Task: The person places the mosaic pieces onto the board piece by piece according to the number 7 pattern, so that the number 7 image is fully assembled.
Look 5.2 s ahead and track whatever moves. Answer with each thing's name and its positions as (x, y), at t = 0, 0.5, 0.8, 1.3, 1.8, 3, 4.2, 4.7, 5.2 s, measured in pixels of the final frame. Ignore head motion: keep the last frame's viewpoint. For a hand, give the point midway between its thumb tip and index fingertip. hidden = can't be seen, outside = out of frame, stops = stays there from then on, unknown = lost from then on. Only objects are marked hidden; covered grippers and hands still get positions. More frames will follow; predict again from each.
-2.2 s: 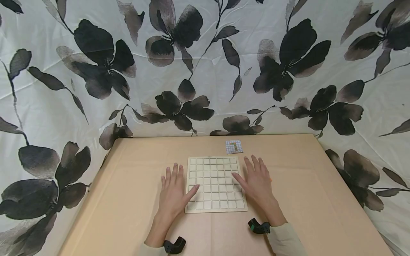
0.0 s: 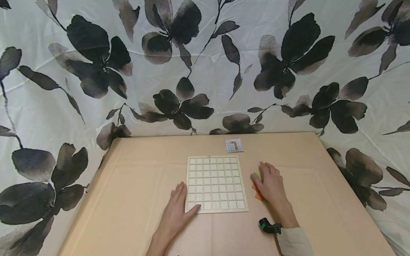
orange square mosaic tile: hidden hidden hidden hidden (274, 178) (272, 175) (269, 176) (265, 173) (259, 171)
left hand: (191, 196) (191, 198) (191, 200) (191, 200) (192, 202) (193, 201) (191, 204) (191, 204) unknown
right hand: (257, 170) (261, 171) (265, 172) (268, 174) (269, 178) (267, 177) (266, 177) (264, 175) (258, 172)

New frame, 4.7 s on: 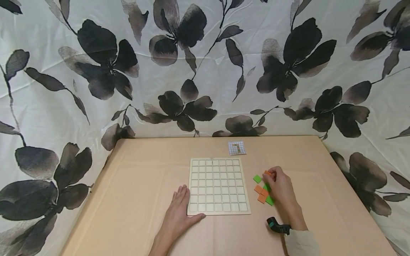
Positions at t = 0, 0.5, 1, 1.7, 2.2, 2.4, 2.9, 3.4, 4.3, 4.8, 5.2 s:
orange square mosaic tile: (268, 174) (262, 171) (256, 168) (246, 166) (240, 165) (236, 165) (228, 166) (221, 168) (213, 168) (211, 167) (209, 168)
right hand: (267, 175) (261, 172) (255, 169) (245, 167) (239, 166) (236, 166) (227, 167) (219, 168) (211, 169) stops

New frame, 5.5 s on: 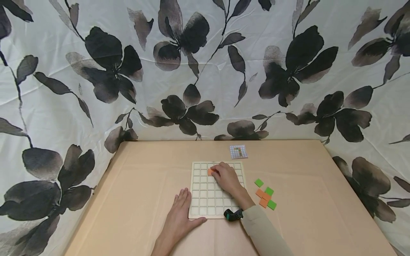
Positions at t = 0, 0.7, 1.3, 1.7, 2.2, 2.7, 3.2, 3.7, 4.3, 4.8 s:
right hand: (210, 172) (210, 171) (211, 170) (213, 169) (217, 170) (223, 171) (230, 171) (236, 174) (244, 175) (249, 177)

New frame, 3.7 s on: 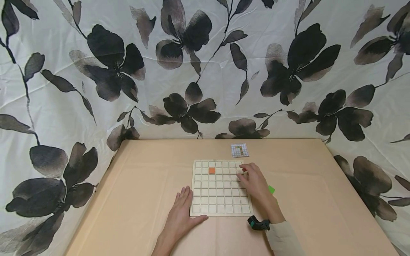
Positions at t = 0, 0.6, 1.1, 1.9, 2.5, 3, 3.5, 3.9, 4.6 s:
green square mosaic tile: (260, 181) (260, 181) (260, 181) (260, 181) (261, 180) (261, 179) (260, 181) (257, 179) (250, 173)
right hand: (238, 172) (246, 174) (250, 175) (258, 178) (258, 181) (258, 181) (257, 182) (255, 179) (250, 174)

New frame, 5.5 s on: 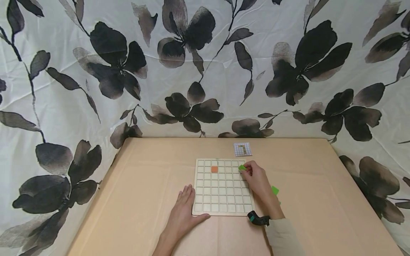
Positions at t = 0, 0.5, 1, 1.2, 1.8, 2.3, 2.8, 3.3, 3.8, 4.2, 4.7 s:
green square mosaic tile: (242, 168) (233, 168) (226, 169) (225, 169) (223, 168) stops
right hand: (242, 169) (233, 169) (226, 169) (224, 169) (222, 168) (221, 167) (220, 167) (222, 167) (225, 167) (226, 167) (230, 169)

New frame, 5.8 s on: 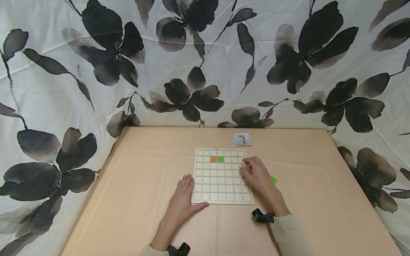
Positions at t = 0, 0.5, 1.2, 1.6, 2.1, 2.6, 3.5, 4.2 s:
orange square mosaic tile: (264, 178) (264, 178) (264, 178) (264, 178) (264, 178) (263, 178) (261, 174) (257, 169)
right hand: (241, 165) (245, 171) (255, 172) (259, 175) (262, 178) (261, 180) (260, 176) (256, 171)

